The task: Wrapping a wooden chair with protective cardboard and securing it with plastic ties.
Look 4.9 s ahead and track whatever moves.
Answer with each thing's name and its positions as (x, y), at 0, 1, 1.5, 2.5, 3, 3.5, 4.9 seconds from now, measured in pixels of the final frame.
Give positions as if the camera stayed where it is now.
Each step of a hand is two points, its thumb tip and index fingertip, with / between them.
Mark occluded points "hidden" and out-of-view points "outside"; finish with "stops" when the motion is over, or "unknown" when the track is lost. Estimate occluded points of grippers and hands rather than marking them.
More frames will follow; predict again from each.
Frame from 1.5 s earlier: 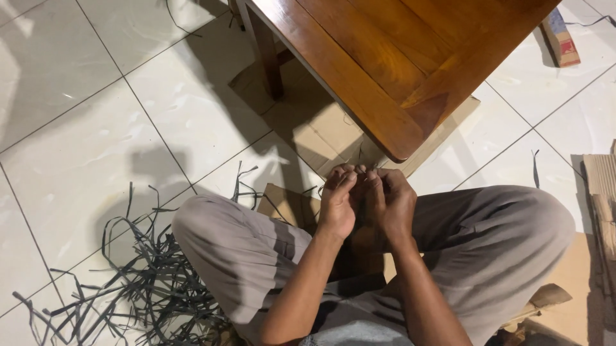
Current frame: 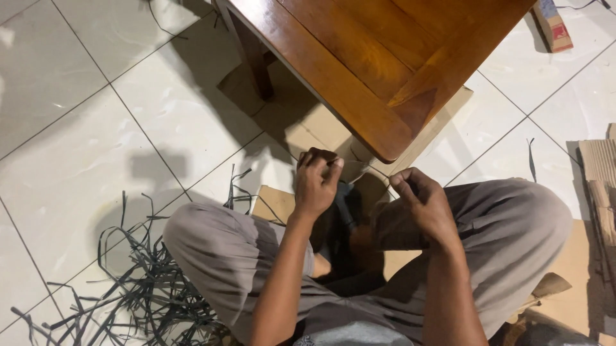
left hand: (341, 160)/(336, 163) (328, 142)/(335, 155) (331, 136)/(335, 155) (357, 160)/(352, 159) (355, 154)/(356, 156) (359, 159)/(361, 158) (358, 163)/(360, 161)
right hand: (394, 183)/(393, 188) (413, 144)/(409, 171) (407, 143)/(406, 165) (402, 160)/(406, 154) (376, 172)/(378, 162) (366, 182)/(367, 174) (367, 167)/(365, 164)

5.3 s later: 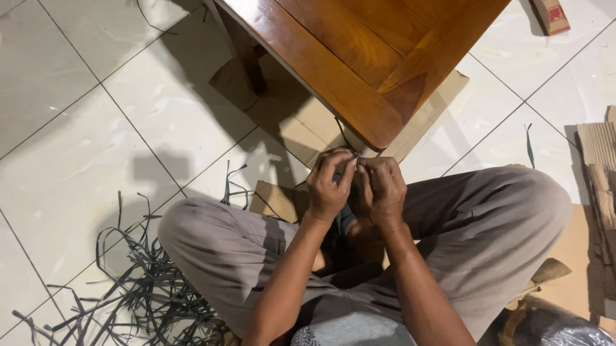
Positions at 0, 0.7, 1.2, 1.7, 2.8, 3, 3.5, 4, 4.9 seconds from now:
black plastic tie strip: (355, 157) (359, 158) (362, 161) (361, 160) (358, 161) (359, 173) stops
left hand: (352, 158)/(351, 154) (348, 155)/(350, 158) (336, 148)/(339, 150) (347, 145)/(344, 146) (340, 164)/(341, 150) (331, 158)/(333, 140) (303, 196)/(303, 188) (277, 242)/(255, 218) (306, 212)/(313, 203)
right hand: (361, 165)/(359, 159) (364, 165)/(366, 162) (371, 171)/(373, 170) (366, 176)/(367, 178) (357, 184)/(362, 167) (351, 185)/(357, 164) (314, 203)/(314, 197) (290, 236)/(294, 227) (322, 200)/(313, 198)

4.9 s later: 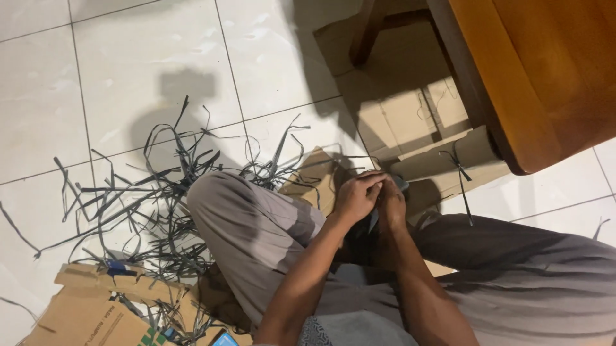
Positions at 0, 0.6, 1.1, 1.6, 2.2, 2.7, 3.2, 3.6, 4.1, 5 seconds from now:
black plastic tie strip: hidden hidden hidden hidden (212, 178) (220, 182) (232, 179) (220, 179) (231, 178) (289, 184)
left hand: (379, 183)/(390, 177) (311, 181)/(308, 175) (264, 186)/(255, 182) (226, 187)/(218, 186) (226, 189)/(217, 180) (237, 185)/(214, 181) (238, 182)/(222, 178) (242, 187)/(230, 176) (243, 181)/(227, 180) (274, 183)/(257, 164)
right hand: (390, 179)/(380, 174) (336, 203)/(341, 187) (319, 225)/(318, 208) (311, 232)/(310, 217) (308, 235)/(308, 221) (308, 230)/(309, 216) (306, 212)/(309, 207) (310, 216)/(311, 209) (311, 218)/(313, 210) (306, 184)/(303, 183)

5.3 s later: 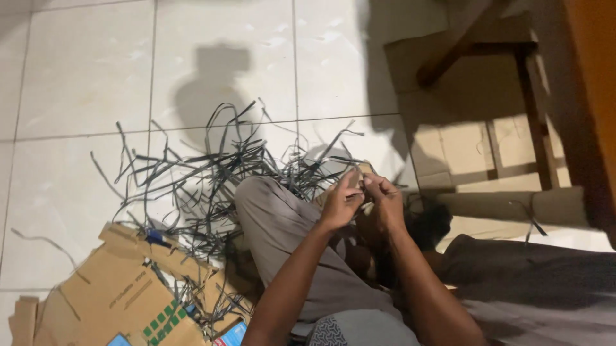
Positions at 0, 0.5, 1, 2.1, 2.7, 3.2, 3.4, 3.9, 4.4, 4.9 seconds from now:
black plastic tie strip: (363, 185) (456, 198) (487, 196) (447, 215) (452, 213) (452, 215) (455, 206) (454, 206) (464, 201) (480, 198)
left hand: (360, 199)/(352, 169) (443, 191)/(450, 174) (482, 165)/(486, 161) (458, 171)/(453, 165) (473, 192)/(470, 191) (472, 201)/(465, 197) (450, 203)/(452, 199) (443, 202)/(451, 189) (456, 199)/(467, 193) (475, 196)/(476, 195)
right hand: (367, 180)/(367, 177) (462, 219)/(460, 217) (526, 214)/(533, 212) (503, 208)/(502, 209) (471, 205)/(474, 205) (488, 214)/(491, 210) (485, 199)/(488, 200) (483, 199)/(485, 197) (476, 206)/(484, 201) (485, 207)/(489, 199)

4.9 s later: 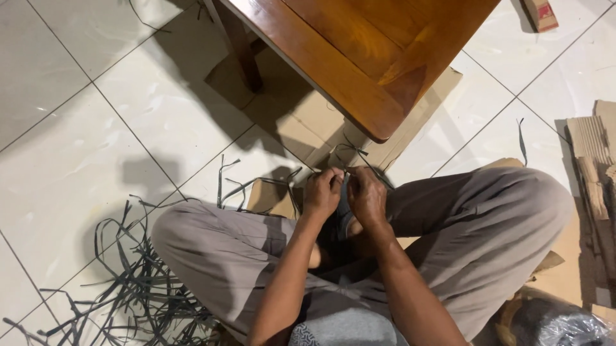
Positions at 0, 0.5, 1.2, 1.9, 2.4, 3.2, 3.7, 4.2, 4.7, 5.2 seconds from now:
left hand: (341, 176)/(342, 175) (338, 163)/(338, 163) (340, 171)/(343, 165) (336, 168)/(338, 169) (344, 174)/(350, 170) (337, 168)/(344, 168) (339, 173)/(349, 174) (354, 176)/(351, 174) (352, 178)/(352, 174) (349, 178)/(352, 175)
right hand: (352, 181)/(349, 173) (351, 175)/(349, 170) (348, 175)/(350, 171) (360, 173)/(362, 172) (364, 166)/(365, 165) (358, 178)/(359, 173) (363, 164)/(366, 164) (356, 180)/(354, 175) (356, 180)/(353, 176) (354, 170)/(352, 170)

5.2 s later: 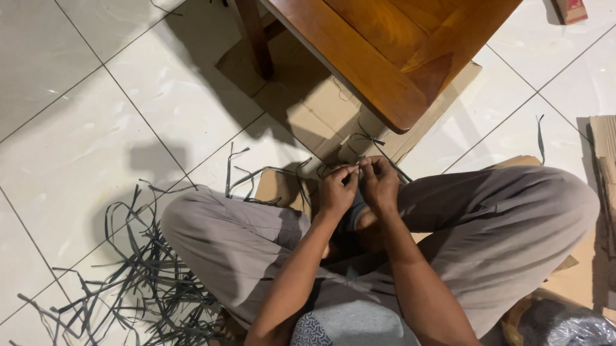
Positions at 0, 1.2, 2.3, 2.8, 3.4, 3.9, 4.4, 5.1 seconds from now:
left hand: (357, 171)/(361, 167) (352, 166)/(355, 164) (361, 156)/(355, 157) (360, 157)/(349, 159) (358, 158)/(354, 159) (358, 158)/(355, 160) stops

